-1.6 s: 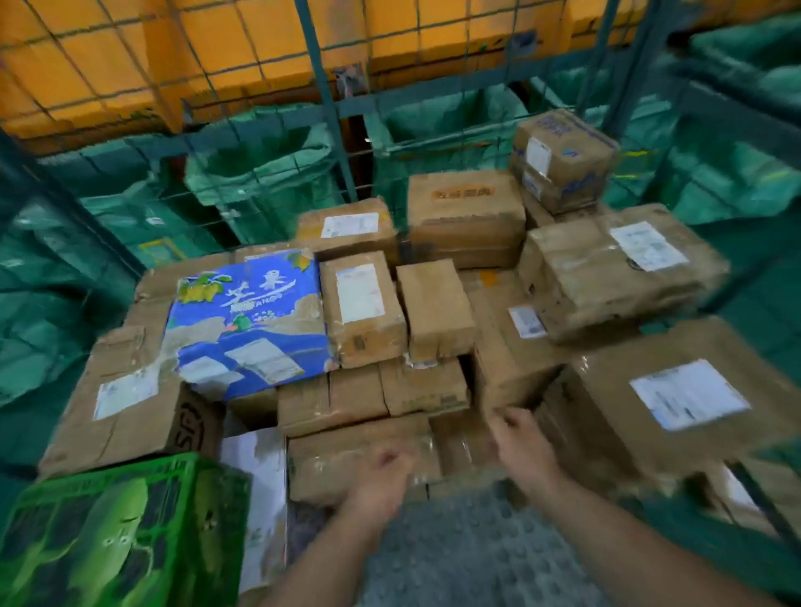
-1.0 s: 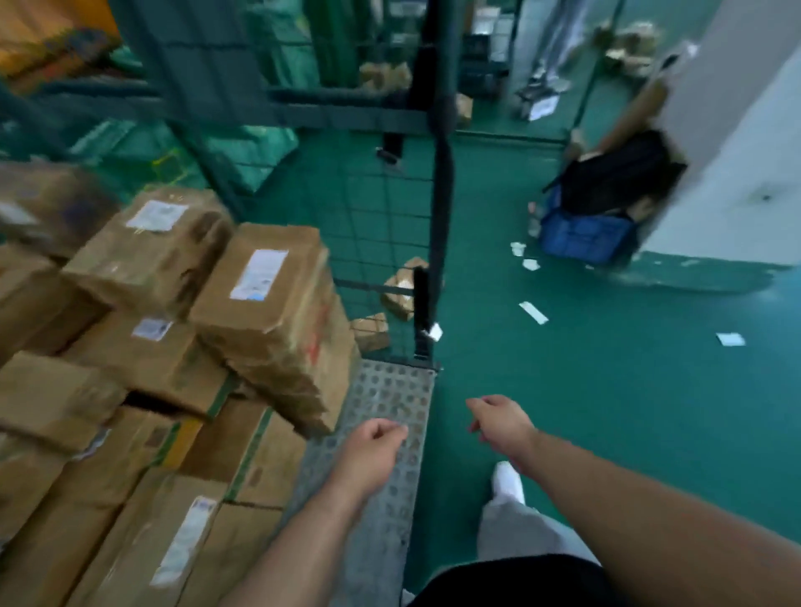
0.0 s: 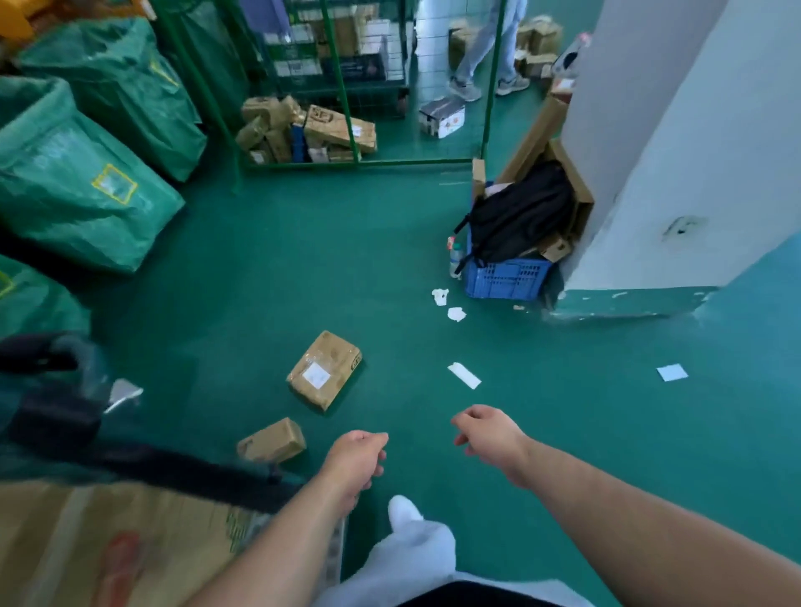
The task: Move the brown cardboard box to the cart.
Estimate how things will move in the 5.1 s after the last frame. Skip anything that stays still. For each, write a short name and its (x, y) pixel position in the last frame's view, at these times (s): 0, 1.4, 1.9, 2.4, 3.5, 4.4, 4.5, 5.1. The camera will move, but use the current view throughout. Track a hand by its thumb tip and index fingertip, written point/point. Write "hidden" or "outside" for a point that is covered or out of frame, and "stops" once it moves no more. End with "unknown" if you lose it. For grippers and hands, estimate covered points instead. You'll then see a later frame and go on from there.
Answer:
large flat brown SF cardboard box: (324, 370) (324, 370) (324, 370) (342, 356) (423, 393) outside outside outside
left hand: (382, 437)/(383, 449) (296, 348)/(300, 352) (319, 395)/(316, 402) (295, 364)/(301, 374) (384, 427)/(407, 437) outside outside outside
right hand: (463, 420)/(457, 430) (368, 294)/(371, 299) unknown

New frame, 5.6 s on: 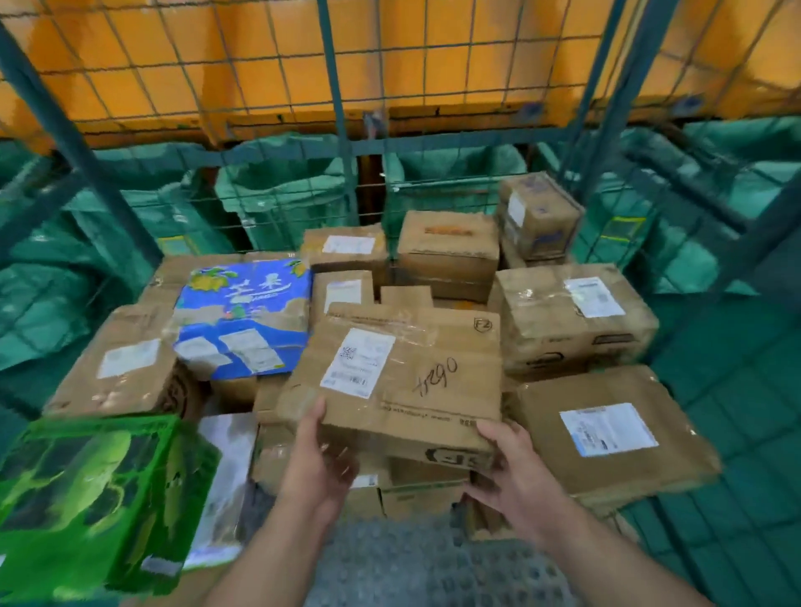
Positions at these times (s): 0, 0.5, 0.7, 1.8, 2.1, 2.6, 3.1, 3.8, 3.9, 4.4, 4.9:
large flat brown SF cardboard box: (398, 382) (451, 311) (458, 282) (465, 261) (442, 275) (430, 268) (484, 254) (565, 356) (565, 356) hidden hidden
left hand: (327, 402)/(347, 419) (387, 337)/(391, 353) (401, 298)/(393, 325) (431, 289)/(442, 312) (436, 287)/(439, 320) (425, 296)/(428, 322) (439, 303)/(449, 336) outside outside outside outside
right hand: (474, 424)/(480, 423) (511, 330)/(499, 337) (512, 303)/(504, 315) (450, 322)/(440, 297) (452, 332)/(449, 303) (455, 328)/(450, 306) (458, 349)/(449, 305) outside outside outside outside

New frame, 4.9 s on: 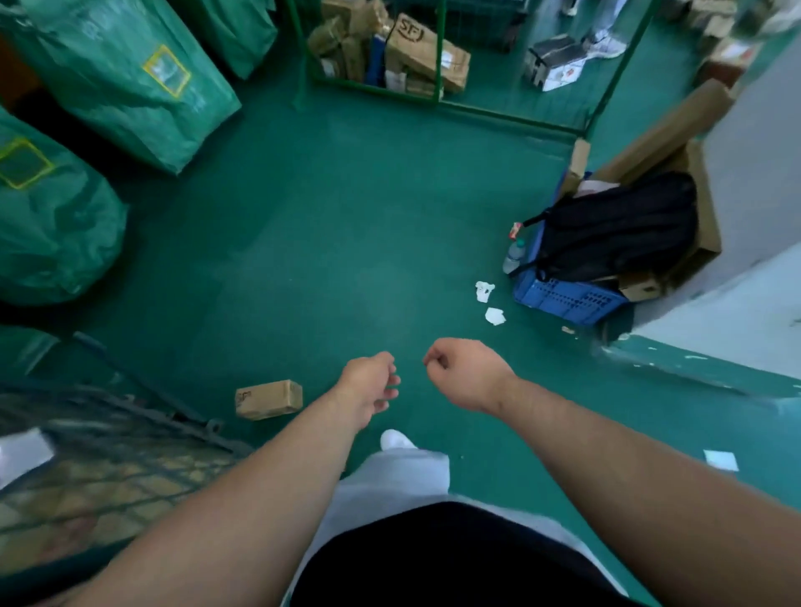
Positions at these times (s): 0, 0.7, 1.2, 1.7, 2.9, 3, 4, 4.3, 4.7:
small brown SF cardboard box: (269, 399) (269, 399) (269, 399) (269, 399) (245, 310) (235, 305) outside outside outside
left hand: (390, 362)/(395, 371) (323, 246)/(331, 246) (259, 340)/(272, 342) (272, 362)/(278, 359) (251, 303)/(283, 303) (252, 294)/(278, 294) outside outside outside
right hand: (435, 361)/(427, 367) (375, 208)/(379, 214) (281, 270)/(294, 272) (270, 312)/(280, 314) (223, 283)/(246, 289) (210, 273)/(238, 282) outside/(395, 595) outside outside

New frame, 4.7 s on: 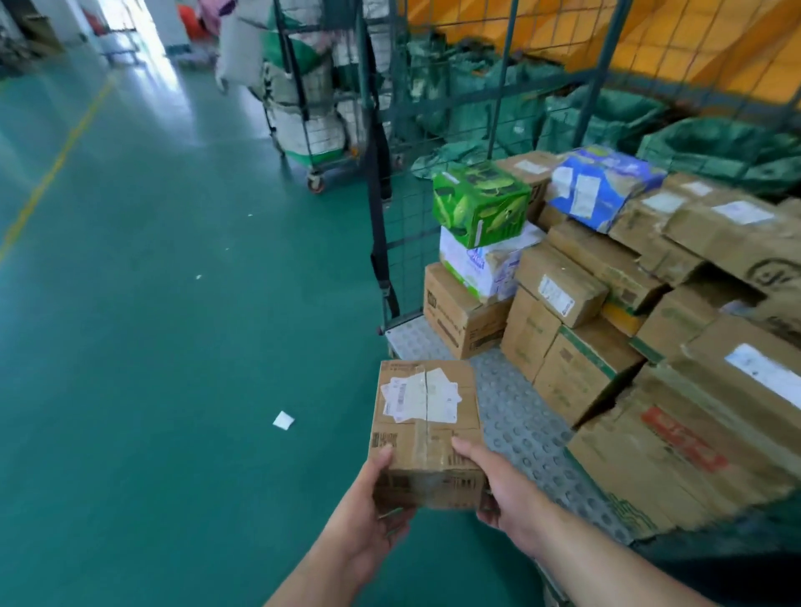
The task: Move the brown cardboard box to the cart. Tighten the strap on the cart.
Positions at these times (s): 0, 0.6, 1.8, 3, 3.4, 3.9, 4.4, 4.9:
small brown SF cardboard box: (427, 432) (484, 318) (562, 128) (518, 144) stops
black strap with metal tongue: (380, 265) (380, 265) (380, 265) (380, 265) (380, 265) (408, 188) (465, 248) (467, 251)
black strap with metal buckle: (692, 542) (692, 542) (692, 542) (692, 542) (692, 542) (692, 542) (692, 542) outside
left hand: (394, 455)/(410, 472) (448, 308)/(458, 329) (506, 163)/(503, 196) (409, 188)/(404, 195) (385, 174)/(378, 183) (447, 233)/(456, 237) (504, 287)/(519, 301) (501, 299)/(511, 303)
right hand: (453, 442)/(448, 462) (502, 328)/(496, 338) (547, 133)/(574, 145) (436, 186)/(433, 191) (424, 205)/(420, 207) (477, 278)/(468, 281) (679, 504)/(680, 530) (737, 533)/(741, 576)

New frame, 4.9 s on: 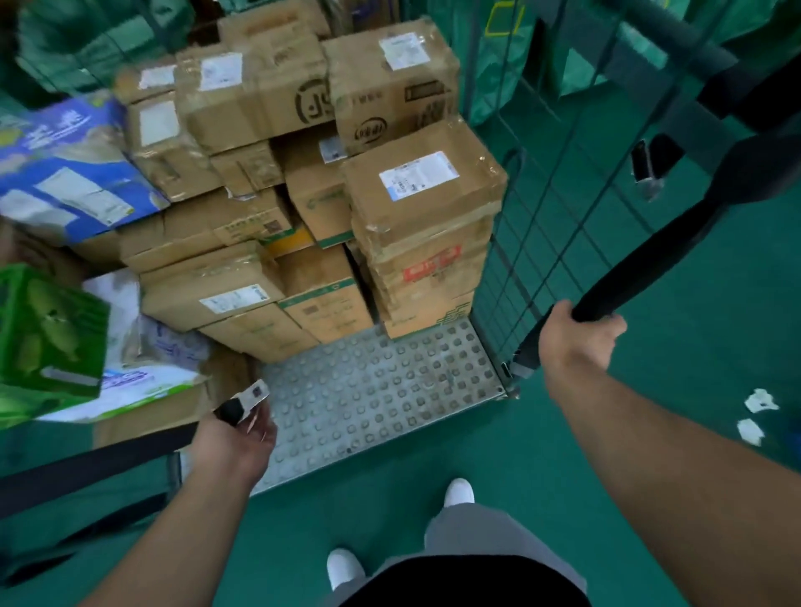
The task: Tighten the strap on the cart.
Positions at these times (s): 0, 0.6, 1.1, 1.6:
black strap with metal tongue: (106, 463) outside outside outside
black strap with metal buckle: (632, 275) (427, 282) (410, 286) (445, 302)
left hand: (231, 410)/(244, 400) (32, 446)/(86, 474) outside/(44, 491) (72, 488)/(116, 539)
right hand: (568, 304)/(589, 315) (136, 411)/(159, 409) (71, 446)/(71, 421) (152, 465)/(147, 448)

